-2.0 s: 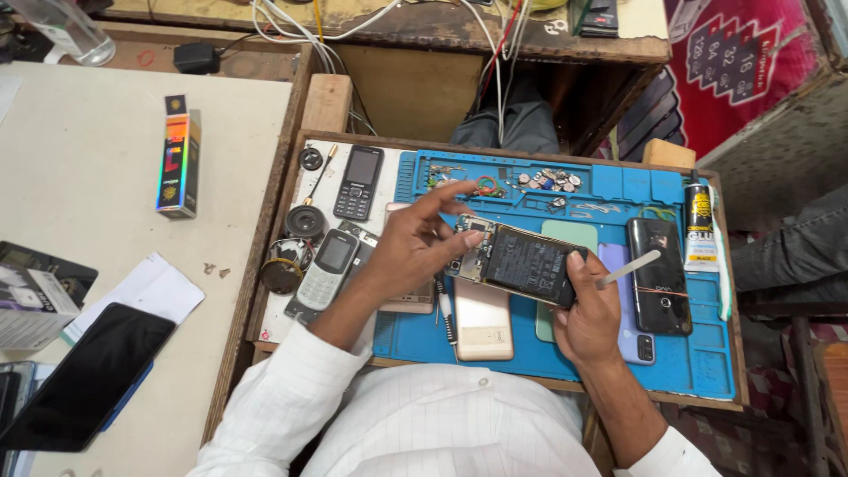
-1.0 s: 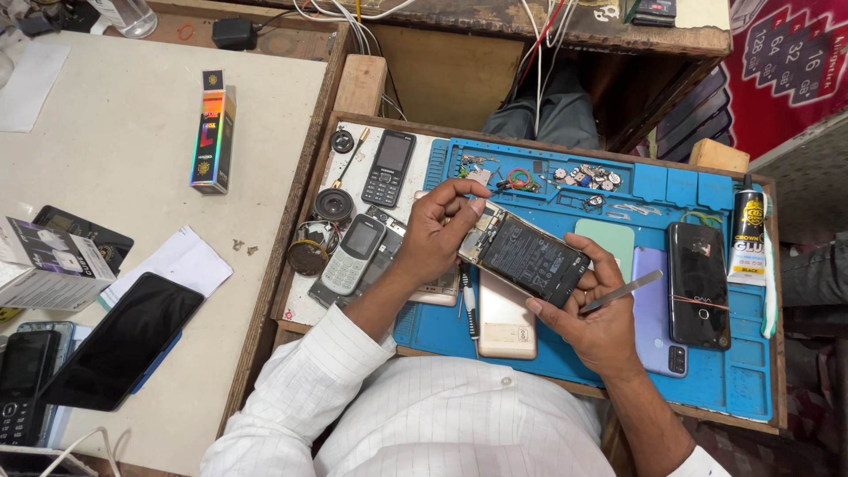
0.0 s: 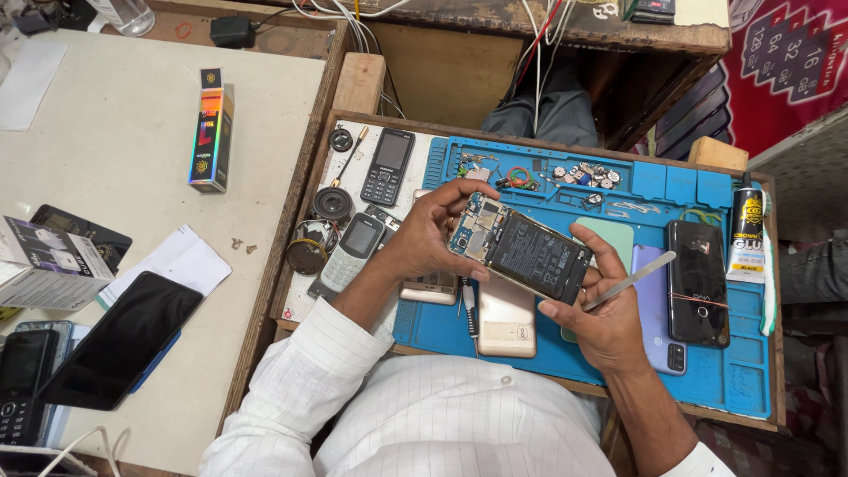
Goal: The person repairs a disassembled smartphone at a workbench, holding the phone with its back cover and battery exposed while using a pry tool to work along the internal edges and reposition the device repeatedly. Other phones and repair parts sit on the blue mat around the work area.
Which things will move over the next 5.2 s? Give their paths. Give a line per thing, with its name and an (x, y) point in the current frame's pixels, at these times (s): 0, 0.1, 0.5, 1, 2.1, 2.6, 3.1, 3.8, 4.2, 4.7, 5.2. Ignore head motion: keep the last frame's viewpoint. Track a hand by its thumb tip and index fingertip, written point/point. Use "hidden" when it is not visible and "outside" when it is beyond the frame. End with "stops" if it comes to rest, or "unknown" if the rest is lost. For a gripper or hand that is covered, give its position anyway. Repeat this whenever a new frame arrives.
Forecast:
thin metal pry tool: (632, 280) (629, 280) (639, 287) (639, 294) (637, 298) (604, 297) (600, 293) (600, 292) (603, 289) (612, 285) (603, 299)
left hand: (485, 279)/(495, 197) (486, 279)/(494, 198) (485, 285)/(497, 203) (487, 300)/(505, 219) (493, 287)/(510, 187) (487, 214)/(495, 189) (493, 227)/(504, 196) (479, 203)/(502, 205) (478, 201)/(493, 220) (468, 196)/(499, 200) (475, 202)/(496, 202)
right hand: (544, 306)/(573, 231) (542, 309)/(570, 231) (547, 309)/(577, 244) (546, 312)/(575, 247) (541, 307)/(577, 242) (535, 303)/(545, 249) (533, 300)/(526, 266) (533, 303)/(527, 272) (535, 301)/(529, 271) (541, 297)/(535, 268) (537, 300)/(537, 266)

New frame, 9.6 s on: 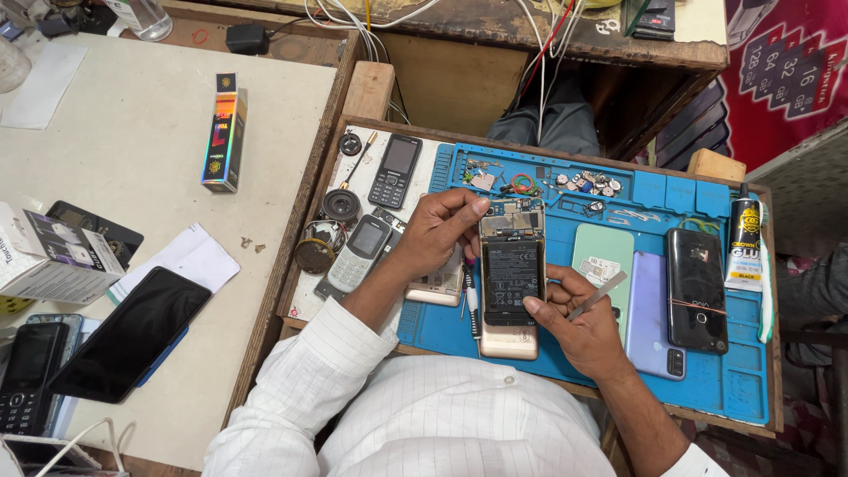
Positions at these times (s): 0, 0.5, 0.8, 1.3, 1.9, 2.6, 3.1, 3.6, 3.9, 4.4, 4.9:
opened smartphone with exposed battery: (513, 261) (514, 269) (522, 264) (523, 264) (521, 264) (521, 258) (526, 255) (522, 257) (522, 258) (528, 254) (537, 245)
thin metal pry tool: (599, 294) (591, 296) (603, 290) (603, 291) (602, 290) (604, 288) (609, 286) (607, 291) (607, 291) (612, 289) (620, 281)
left hand: (480, 204)/(490, 221) (483, 211)/(490, 230) (488, 216)/(501, 225) (499, 231)/(492, 252) (497, 229)/(491, 253) (494, 220)/(486, 232) outside/(477, 442) outside/(501, 462) outside/(505, 465) outside/(473, 438) (514, 192)/(519, 164)
right hand: (533, 303)/(528, 272) (527, 308)/(520, 283) (537, 300)/(529, 275) (537, 301)/(530, 274) (537, 302)/(529, 275) (538, 301)/(529, 278) (543, 296)/(537, 272) (540, 300)/(532, 276) (540, 299)/(532, 275) (545, 301)/(540, 272) (553, 287)/(547, 261)

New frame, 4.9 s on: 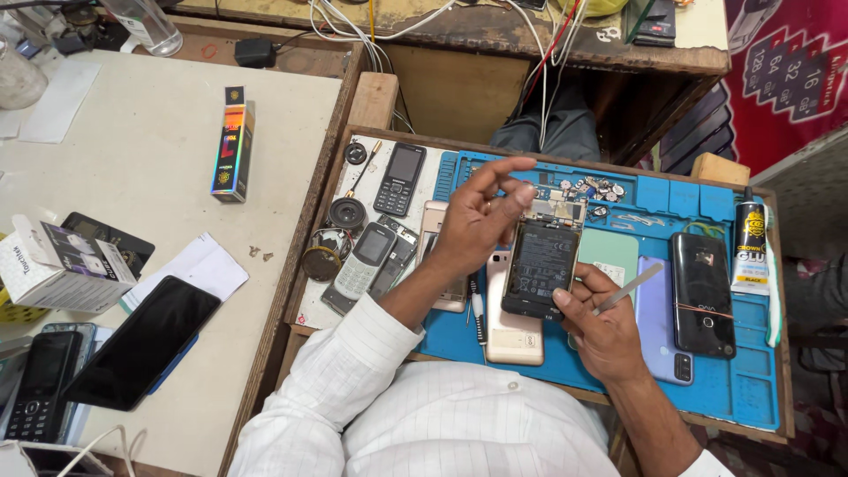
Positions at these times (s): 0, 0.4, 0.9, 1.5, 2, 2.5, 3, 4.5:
thin metal pry tool: (628, 288) (627, 286) (631, 286) (621, 287) (623, 285) (618, 299) stops
left hand: (521, 200)/(526, 171) (523, 191)/(537, 186) (525, 190)/(526, 220) (522, 189)/(518, 223) (510, 184)/(527, 212) (524, 209)/(526, 217) (520, 208)/(516, 220) (524, 200)/(521, 228)
right hand: (561, 293)/(554, 268) (560, 293)/(552, 269) (562, 291)/(554, 265) (555, 294)/(547, 273) (559, 293)/(548, 277) (549, 301)/(544, 279) stops

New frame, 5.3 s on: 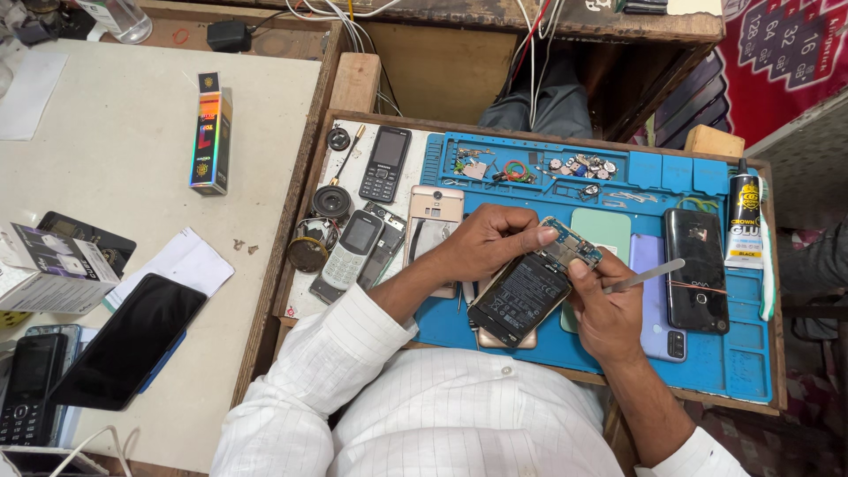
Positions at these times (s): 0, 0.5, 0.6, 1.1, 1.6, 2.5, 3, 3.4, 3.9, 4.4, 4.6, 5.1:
opened smartphone with exposed battery: (534, 282) (535, 284) (535, 288) (529, 241) (542, 230) (547, 224) (542, 220) (549, 216) (549, 220) (554, 225) (554, 231) (563, 246)
thin metal pry tool: (644, 276) (646, 278) (643, 278) (601, 280) (618, 278) (618, 278) (617, 277) (628, 272) (628, 272) (634, 282) (638, 279) (630, 288)
left hand: (547, 235)/(516, 258) (551, 244)/(524, 262) (551, 248)/(533, 264) (514, 189)/(515, 214) (520, 186)/(519, 216) (526, 193)/(534, 223) (520, 186)/(526, 219) (536, 207)/(547, 208) (534, 207)/(550, 208) (541, 226)/(550, 230) (552, 249)/(553, 251) (557, 262)/(553, 271)
right hand: (579, 265)/(563, 259) (580, 267)/(561, 255) (578, 269)/(561, 256) (537, 291)/(522, 277) (554, 281)/(537, 273) (547, 285)/(537, 266) (548, 280)/(539, 274) (564, 271)/(548, 268) (567, 267)/(548, 274) (570, 272)/(554, 277) (572, 274)/(559, 276) (562, 283)/(551, 269)

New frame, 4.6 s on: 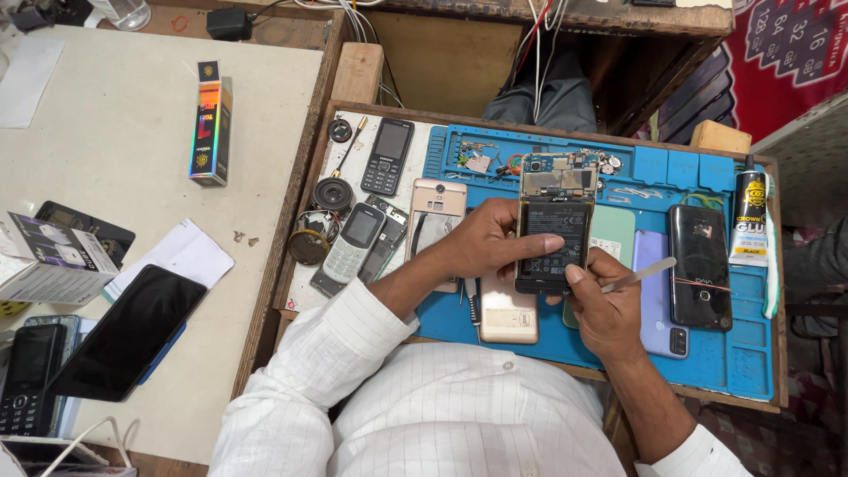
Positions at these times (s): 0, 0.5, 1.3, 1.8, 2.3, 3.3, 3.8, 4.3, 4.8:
opened smartphone with exposed battery: (556, 225) (565, 241) (573, 225) (561, 233) (562, 244) (545, 218) (545, 203) (543, 213) (538, 216)
thin metal pry tool: (640, 274) (632, 283) (641, 280) (637, 281) (632, 287) (625, 273) (659, 272) (656, 263) (645, 265)
left hand: (554, 243)/(555, 245) (559, 256)/(555, 266) (557, 251)/(564, 261) (551, 227)/(554, 249) (552, 231)/(561, 253) (534, 197)/(550, 213) (542, 207)/(543, 212) (549, 232)/(545, 221) (549, 247)/(565, 185)
right hand: (574, 269)/(561, 271) (563, 277)/(552, 263) (573, 271)/(560, 255) (573, 271)/(555, 260) (576, 275)/(557, 290) (562, 270)/(553, 280) (592, 259)/(577, 269) (592, 257)/(577, 244) (571, 267)/(563, 251)

